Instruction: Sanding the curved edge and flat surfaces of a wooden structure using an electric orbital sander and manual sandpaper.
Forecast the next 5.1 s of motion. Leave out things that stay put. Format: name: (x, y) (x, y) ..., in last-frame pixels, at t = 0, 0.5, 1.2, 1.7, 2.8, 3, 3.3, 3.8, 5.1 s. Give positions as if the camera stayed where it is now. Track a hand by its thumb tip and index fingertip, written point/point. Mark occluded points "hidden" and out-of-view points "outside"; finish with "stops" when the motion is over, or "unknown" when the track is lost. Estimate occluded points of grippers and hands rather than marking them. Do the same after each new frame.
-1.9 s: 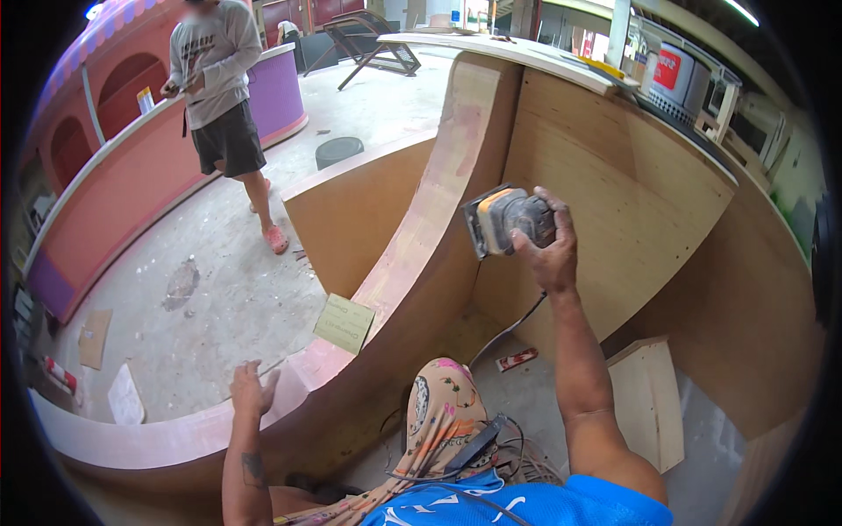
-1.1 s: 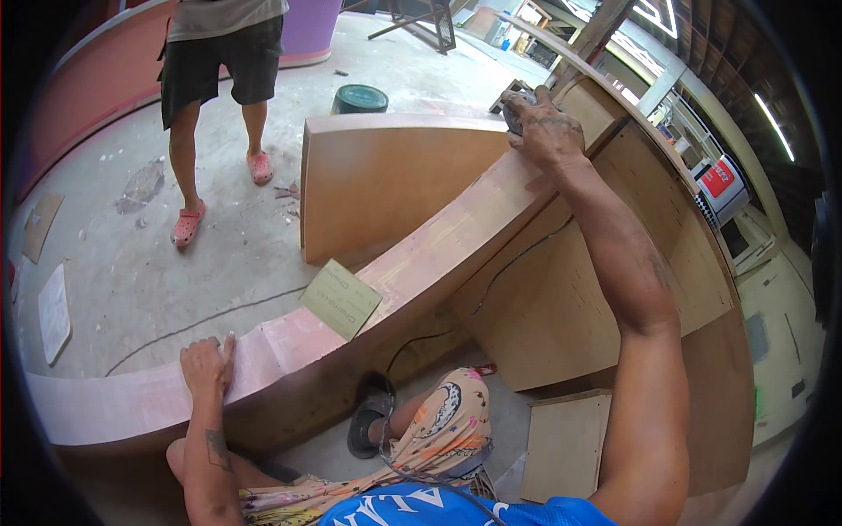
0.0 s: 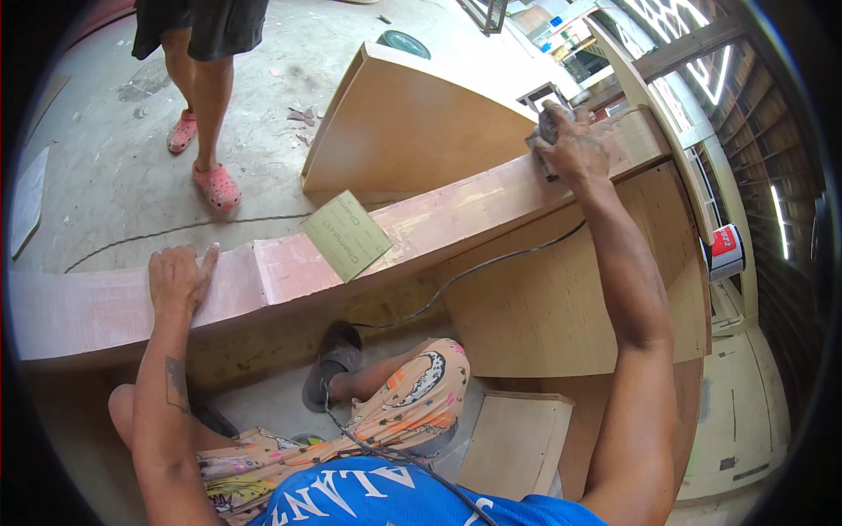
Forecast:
gray and orange electric sander: (547, 142) (463, 178) (497, 188) (505, 188) (478, 211) (434, 226) (350, 251) (288, 262) (367, 271)
olive green sandpaper sheet: (347, 237) (347, 237) (347, 237) (337, 236) (152, 226) (153, 225) (149, 226) (154, 226) (102, 232)
left hand: (212, 250)/(191, 264) (211, 249)/(189, 263) (238, 244)/(216, 222) (327, 231)/(301, 206) (143, 232)/(125, 221) (142, 234)/(129, 221) (138, 235)/(128, 222) (142, 239)/(137, 234) (86, 243)/(80, 234)
right hand: (539, 140)/(546, 106) (460, 172)/(468, 135) (488, 200)/(494, 154) (497, 190)/(513, 153) (476, 215)/(472, 172) (446, 230)/(424, 194) (364, 257)/(333, 223) (317, 272)/(285, 233) (392, 283)/(351, 249)

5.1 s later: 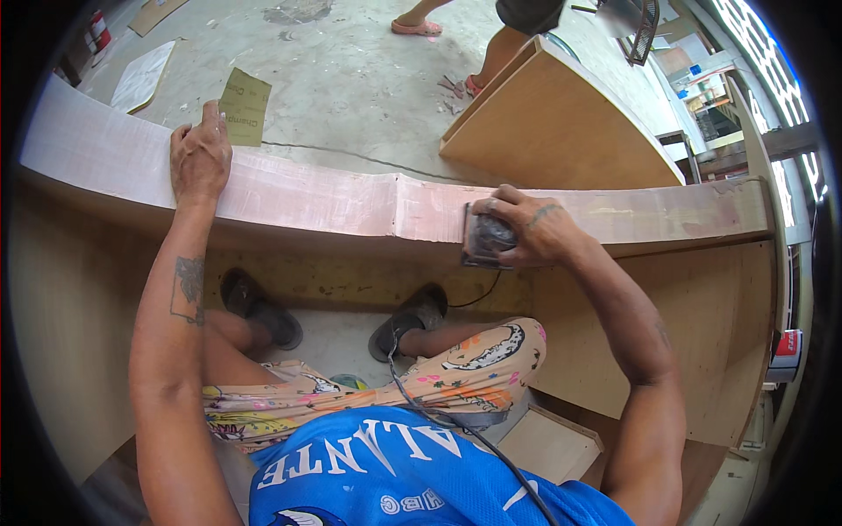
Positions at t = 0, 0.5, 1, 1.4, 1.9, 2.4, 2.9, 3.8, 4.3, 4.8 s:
gray and orange electric sander: (488, 235) (447, 210) (452, 197) (451, 192) (442, 199) (524, 201) (469, 196) (470, 234) (683, 215) (735, 255)
right hand: (507, 255)/(481, 210) (467, 222)/(442, 178) (465, 205)/(441, 164) (465, 199)/(441, 160) (457, 204)/(433, 165) (533, 208)/(510, 169) (483, 204)/(462, 161) (475, 245)/(464, 198) (663, 236)/(693, 212) (728, 262)/(746, 281)

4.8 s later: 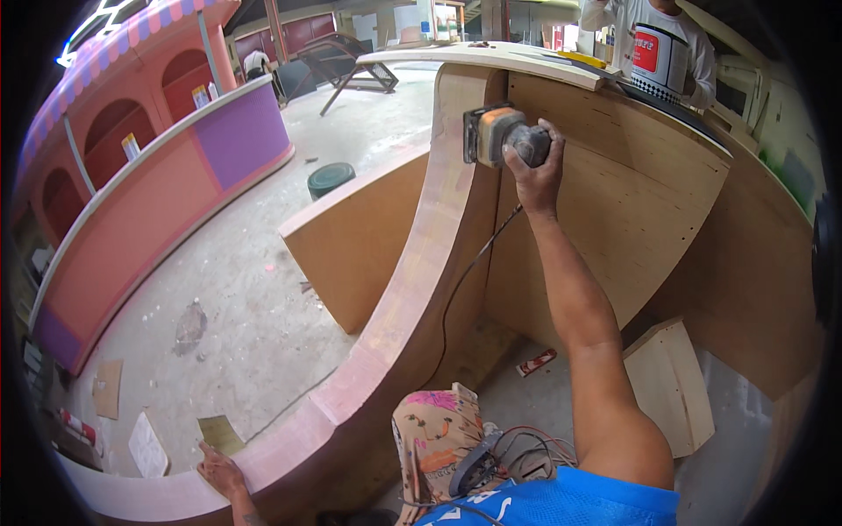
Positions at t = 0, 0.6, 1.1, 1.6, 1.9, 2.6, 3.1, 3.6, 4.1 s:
gray and orange electric sander: (503, 137) (474, 229) (493, 180) (491, 193) (493, 175) (502, 138) (466, 284) (485, 233) (474, 257)
olive green sandpaper sheet: (221, 435) (286, 361) (309, 365) stops
left hand: (211, 453)/(199, 445) (278, 378)/(262, 375) (302, 380)/(289, 376) (299, 381)/(287, 377) (299, 382)/(288, 379) (299, 382)/(290, 378) stops
right hand: (506, 149)/(538, 124) (476, 243)/(507, 215) (494, 195)/(523, 167) (495, 198)/(521, 174) (496, 186)/(522, 161) (507, 148)/(533, 124) (469, 299)/(494, 270) (487, 240)/(516, 216) (480, 262)/(509, 247)

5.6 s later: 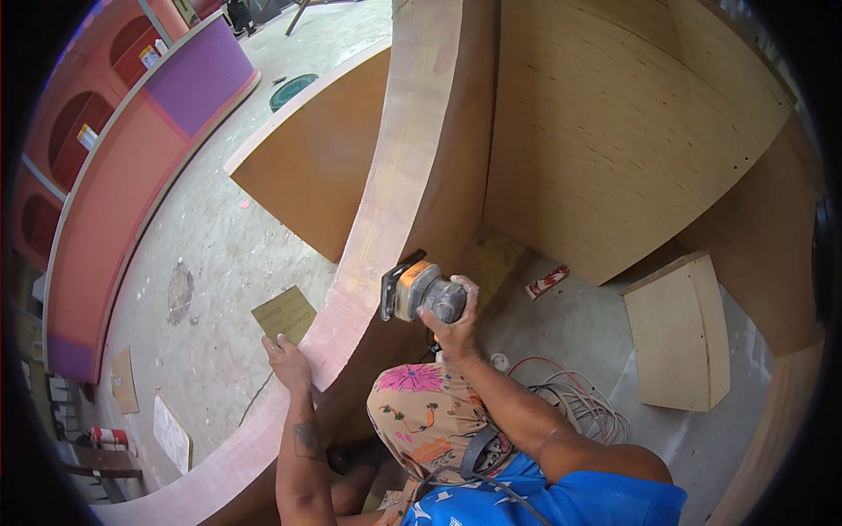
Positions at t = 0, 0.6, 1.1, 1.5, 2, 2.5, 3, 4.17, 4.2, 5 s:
gray and orange electric sander: (421, 291) (447, 230) (429, 290) (421, 314) (434, 289) (443, 259) (427, 289) (426, 287) (427, 287) (451, 245)
right hand: (423, 308)/(455, 277) (455, 242)/(485, 216) (438, 317)/(464, 279) (431, 342)/(451, 306) (444, 319)/(466, 281) (454, 282)/(479, 244) (438, 315)/(459, 277) (436, 318)/(459, 281) (436, 317)/(459, 280) (462, 267)/(495, 229)

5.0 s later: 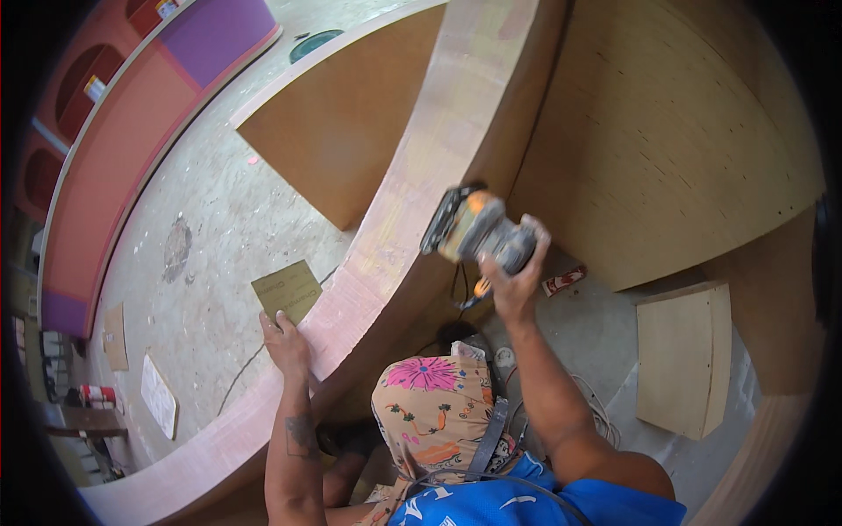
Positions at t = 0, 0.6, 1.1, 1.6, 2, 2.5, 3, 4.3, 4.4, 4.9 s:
gray and orange electric sander: (476, 230) (436, 249) (378, 257) (382, 261) (357, 266) (331, 274) (333, 304) (398, 330) stops
olive green sandpaper sheet: (287, 292) (283, 296) (279, 297) (277, 296) (277, 296) (275, 296) (274, 296) (227, 367) (226, 371) (199, 394)
left hand: (278, 314)/(273, 310) (274, 316)/(270, 312) (275, 318)/(269, 313) (278, 316)/(274, 312) (278, 317)/(272, 310) (276, 317)/(271, 313) (273, 318)/(268, 312) (227, 387)/(219, 381) (227, 393)/(218, 386) (207, 420)/(201, 417)
right hand: (486, 256)/(526, 220) (486, 270)/(424, 236) (389, 268)/(369, 250) (408, 259)/(360, 238) (367, 264)/(326, 223) (353, 270)/(305, 251) (363, 300)/(311, 287) (413, 341)/(411, 321) (413, 335)/(408, 318) (411, 342)/(406, 328)

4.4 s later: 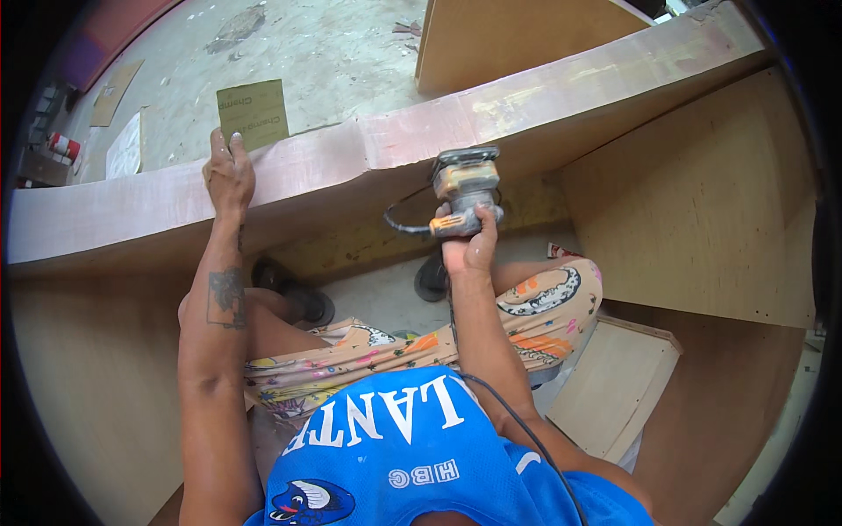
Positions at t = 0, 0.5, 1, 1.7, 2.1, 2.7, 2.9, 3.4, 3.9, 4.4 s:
gray and orange electric sander: (466, 191) (458, 198) (428, 207) (419, 210) (415, 213) (420, 214) (432, 211) (423, 205) (424, 206) (412, 210)
olive green sandpaper sheet: (253, 114) (203, 117) stops
left hand: (234, 135)/(227, 127) (187, 148)/(180, 143) (185, 147)/(178, 144) (185, 146)/(176, 139) stops
right hand: (480, 207)/(474, 195) (470, 213)/(461, 204) (441, 219)/(431, 215) (428, 224)/(422, 217) (423, 226)/(420, 218) (435, 226)/(423, 218) (446, 225)/(438, 219) (436, 220)/(433, 210) (438, 220)/(432, 209) (423, 226)/(427, 218)

